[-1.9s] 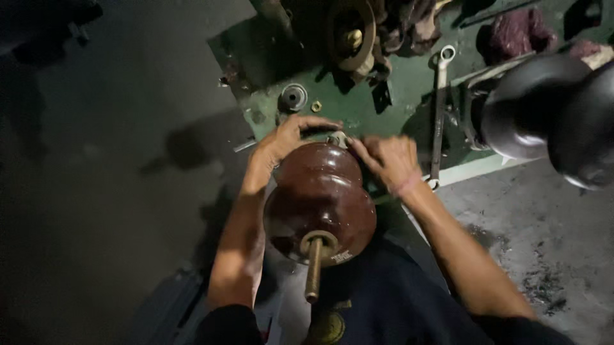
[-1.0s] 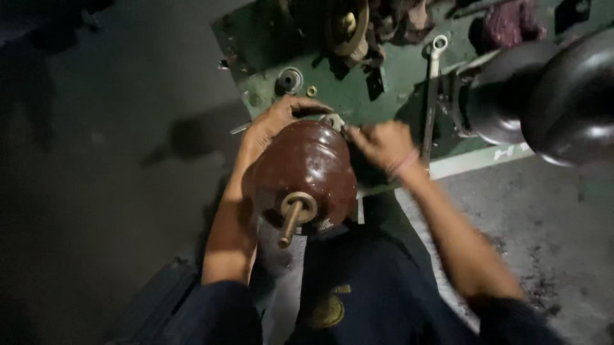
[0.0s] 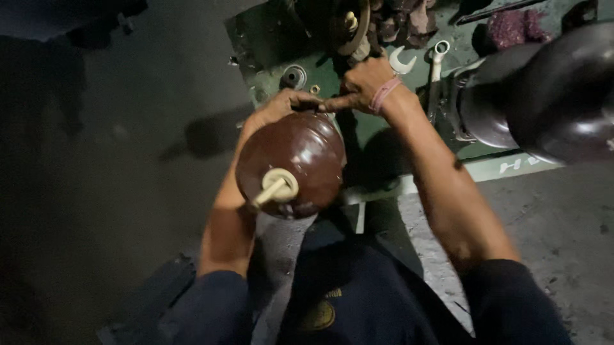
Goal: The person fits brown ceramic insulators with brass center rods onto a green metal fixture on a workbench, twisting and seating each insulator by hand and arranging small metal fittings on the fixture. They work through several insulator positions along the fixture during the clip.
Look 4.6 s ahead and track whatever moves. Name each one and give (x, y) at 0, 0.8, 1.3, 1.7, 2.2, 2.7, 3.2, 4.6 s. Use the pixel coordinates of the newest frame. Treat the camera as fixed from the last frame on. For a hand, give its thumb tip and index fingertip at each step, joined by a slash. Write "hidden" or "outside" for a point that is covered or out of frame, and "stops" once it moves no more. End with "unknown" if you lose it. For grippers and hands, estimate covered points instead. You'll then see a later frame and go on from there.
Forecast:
silver open-end wrench: (365, 86) (370, 139) (369, 87) (362, 140) (367, 82) (363, 130) (378, 80) (362, 124)
left hand: (317, 128)/(327, 109) (324, 126)/(335, 106) (321, 127)/(331, 108) (322, 129)/(332, 110) (319, 126)/(329, 107) (321, 126)/(331, 107) (325, 122)/(335, 102) (327, 121)/(335, 104)
right hand: (331, 111)/(365, 98) (349, 126)/(366, 135) (335, 109)/(368, 98) (345, 127)/(362, 140) (331, 111)/(359, 96) (345, 117)/(359, 126) (340, 98)/(377, 86) (345, 120)/(363, 128)

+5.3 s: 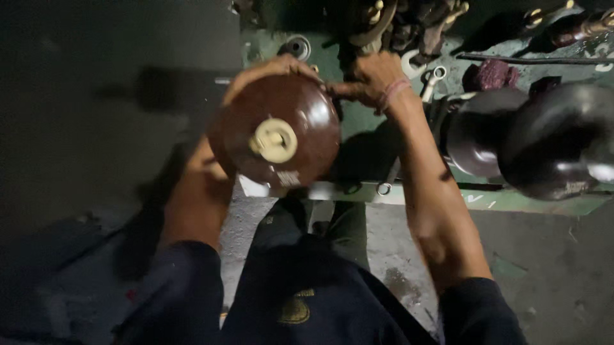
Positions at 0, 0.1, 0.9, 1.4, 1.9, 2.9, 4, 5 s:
silver open-end wrench: (370, 79) (365, 69) (380, 96) (388, 83) (380, 72) (360, 54) (369, 65) (370, 58)
left hand: (314, 110)/(325, 94) (310, 116)/(321, 100) (316, 109)/(327, 92) (329, 108)/(340, 92) (329, 104)/(342, 90) (288, 130)/(296, 113) (317, 102)/(328, 89) (308, 110)/(312, 104)
right hand: (328, 93)/(360, 87) (323, 81)/(358, 74) (345, 100)/(368, 106) (349, 93)/(373, 93) (341, 99)/(359, 84) (319, 54)/(347, 55) (333, 92)/(359, 80) (337, 67)/(355, 60)

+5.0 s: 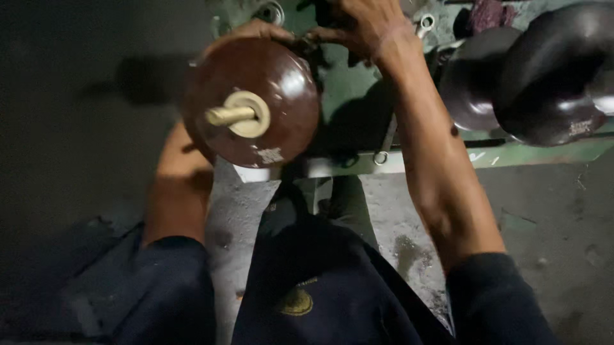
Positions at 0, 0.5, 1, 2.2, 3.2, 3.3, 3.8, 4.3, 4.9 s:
silver open-end wrench: (351, 19) (347, 123) (339, 96) (346, 131) (367, 115) (371, 111) (358, 110) (330, 140) (348, 137)
left hand: (292, 87)/(296, 80) (226, 141)/(227, 140) (283, 114)/(287, 117) (313, 110)/(312, 121) (301, 120)/(301, 127) (301, 116)/(303, 126) (303, 102)/(304, 117) (298, 115)/(300, 120) (293, 122)/(298, 126)
right hand: (317, 35)/(336, 24) (323, 121)/(334, 122) (294, 95)/(322, 93) (335, 94)/(335, 114) (326, 100)/(348, 112) (321, 101)/(344, 110) (316, 83)/(334, 109) (325, 101)/(335, 110) (320, 120)/(328, 135)

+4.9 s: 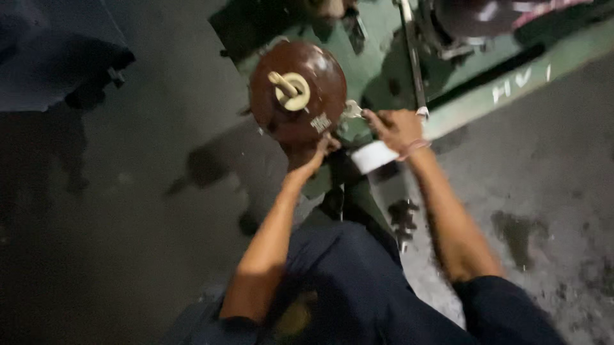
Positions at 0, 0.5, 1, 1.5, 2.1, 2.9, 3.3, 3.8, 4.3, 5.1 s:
silver open-end wrench: (386, 121) (382, 93) (380, 78) (379, 89) (374, 86) (435, 89) (374, 218) (361, 158) (350, 180) (346, 204)
left hand: (331, 133)/(337, 135) (335, 130)/(340, 139) (331, 134)/(336, 136) (332, 117)/(341, 131) (331, 145)/(337, 143) (300, 152)/(298, 135) (332, 135)/(329, 113) (316, 127)/(316, 130) (311, 136)/(309, 137) (288, 145)/(298, 140)
right hand: (353, 117)/(367, 128) (344, 95)/(374, 108) (351, 100)/(382, 89) (336, 91)/(363, 98) (351, 111)/(386, 99) (414, 77)/(435, 95) (370, 199)/(373, 209) (343, 143)/(350, 145) (337, 152)/(343, 153) (339, 176)/(348, 181)

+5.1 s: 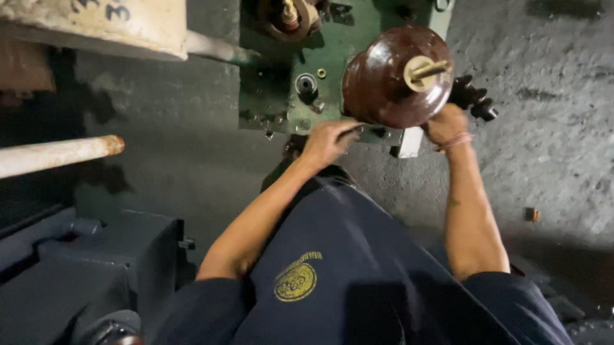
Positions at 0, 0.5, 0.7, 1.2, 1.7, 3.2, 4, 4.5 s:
silver open-end wrench: (436, 123) (388, 177) (359, 160) (320, 136) (334, 165) (340, 147) (373, 143) (343, 159)
left hand: (357, 134)/(360, 123) (352, 120)/(351, 108) (338, 122)/(346, 100) (340, 106)/(348, 104) (357, 123)/(351, 103) (336, 103)/(357, 99) (337, 112)/(360, 95) (343, 116)/(353, 92)
right hand: (408, 112)/(416, 109) (388, 152)/(378, 163) (356, 141)/(351, 156) (342, 122)/(326, 128) (342, 145)/(334, 148) (353, 114)/(349, 117) (361, 125)/(362, 127) (352, 137)/(338, 147)

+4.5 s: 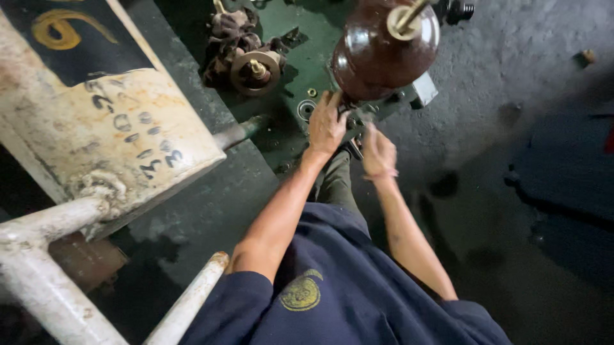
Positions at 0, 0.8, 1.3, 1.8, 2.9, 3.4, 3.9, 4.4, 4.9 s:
silver open-end wrench: (374, 142) (387, 108) (375, 125) (357, 138) (391, 102) (377, 128) (387, 104) (370, 134) (390, 102)
right hand: (368, 119)/(361, 136) (353, 93)/(364, 101) (359, 93)/(367, 108) (359, 109)/(357, 129) (370, 100)/(383, 103) (357, 102)/(372, 98) (363, 94)/(371, 94) (360, 117)/(356, 126) (366, 101)/(371, 90)

